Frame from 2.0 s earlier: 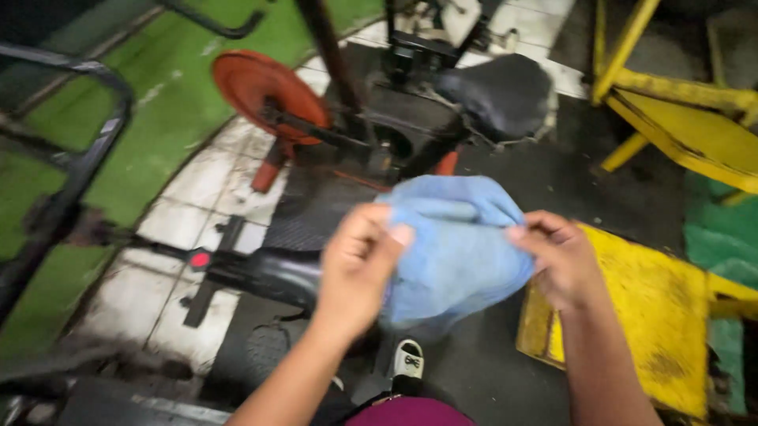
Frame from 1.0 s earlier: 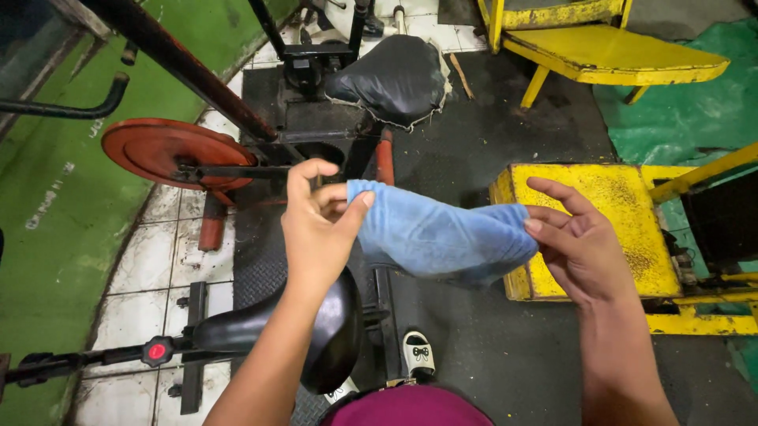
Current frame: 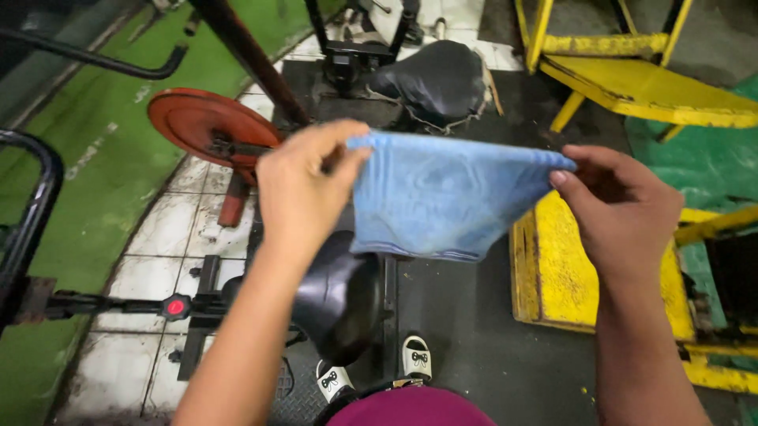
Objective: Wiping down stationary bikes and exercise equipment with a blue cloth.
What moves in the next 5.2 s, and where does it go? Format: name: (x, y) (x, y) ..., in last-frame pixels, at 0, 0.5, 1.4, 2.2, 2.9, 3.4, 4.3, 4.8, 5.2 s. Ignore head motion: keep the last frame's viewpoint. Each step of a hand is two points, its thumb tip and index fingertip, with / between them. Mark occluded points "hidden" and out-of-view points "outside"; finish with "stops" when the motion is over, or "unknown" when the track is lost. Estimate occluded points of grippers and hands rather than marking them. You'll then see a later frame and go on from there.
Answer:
blue cloth: (444, 195) (251, 261) (270, 374) (267, 342) (296, 407) (310, 334) outside outside (99, 404)
left hand: (362, 148)/(354, 124) (106, 232)/(80, 205) (241, 376)/(220, 348) (240, 358)/(197, 344) (366, 409)/(354, 376) (275, 395)/(263, 377) outside outside outside
right hand: (557, 175)/(572, 157) (392, 216)/(401, 181) (290, 392)/(272, 334) (263, 383)/(243, 336) outside (313, 354)/(283, 329) outside outside outside

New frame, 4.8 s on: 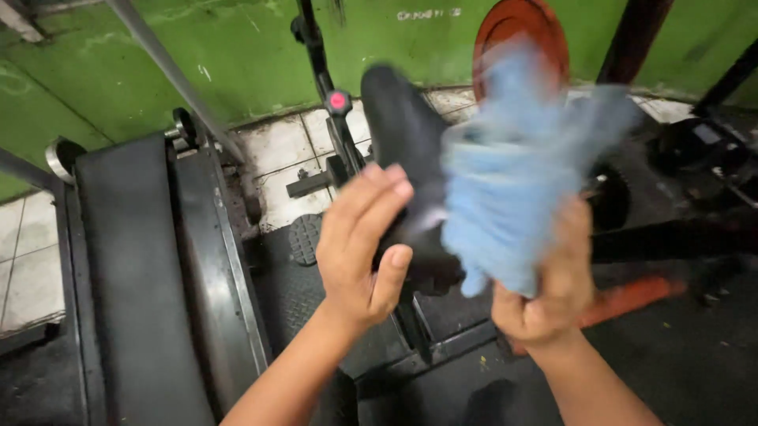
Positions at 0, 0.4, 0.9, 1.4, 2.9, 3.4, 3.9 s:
blue cloth: (521, 178) (584, 207) (623, 311) (412, 286) (355, 178) (346, 176) (384, 195)
left hand: (412, 248)/(409, 197) (480, 281)/(445, 200) (530, 357)/(513, 322) (402, 337)/(387, 300) (353, 222)/(333, 209) (351, 217)/(331, 204) (337, 234)/(313, 220)
right hand: (494, 265)/(518, 228) (493, 237)/(501, 214) (475, 280)/(497, 227) (411, 316)/(410, 302) (368, 194)/(346, 166) (367, 178)/(342, 148) (394, 197)/(377, 174)

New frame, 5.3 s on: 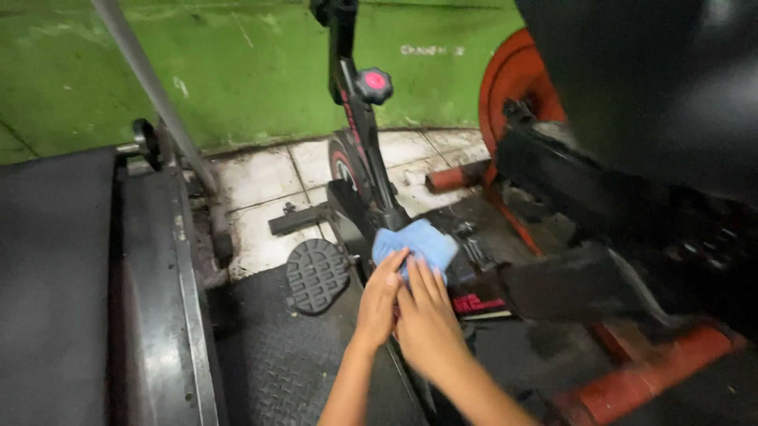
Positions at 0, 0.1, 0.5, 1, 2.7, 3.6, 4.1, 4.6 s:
blue cloth: (415, 252) (420, 269) (430, 260) (393, 311) (392, 297) (357, 306) (380, 269) (413, 284)
left hand: (396, 275)/(404, 253) (424, 270)/(411, 243) (463, 258)/(443, 240) (381, 305)/(371, 301) (402, 330)/(389, 310) (363, 306)/(331, 266) (352, 293)/(324, 275) (357, 293)/(335, 278)
right hand: (400, 313)/(402, 274) (413, 348)/(411, 315) (430, 328)/(426, 317) (428, 347)/(421, 337) (354, 368)/(360, 325) (362, 276)/(372, 257) (377, 269)/(394, 243) (406, 275)/(412, 248)

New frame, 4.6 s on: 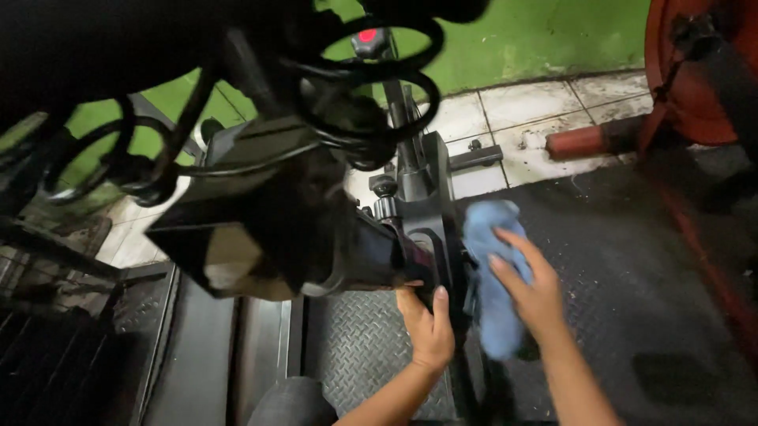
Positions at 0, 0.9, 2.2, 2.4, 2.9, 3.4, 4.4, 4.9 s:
blue cloth: (497, 278) (451, 282) (548, 335) (506, 290) (489, 256) (563, 385) outside hidden
left hand: (443, 291)/(422, 279) (436, 291)/(402, 270) (543, 344)/(536, 303) (513, 310)/(503, 280) (488, 269)/(476, 244) (552, 372)/(547, 347) unknown
right hand: (487, 270)/(491, 241) (446, 316)/(442, 292) (566, 374)/(567, 374) (521, 341)/(519, 325) (504, 295)/(499, 280) (580, 357)/(577, 331) outside unknown

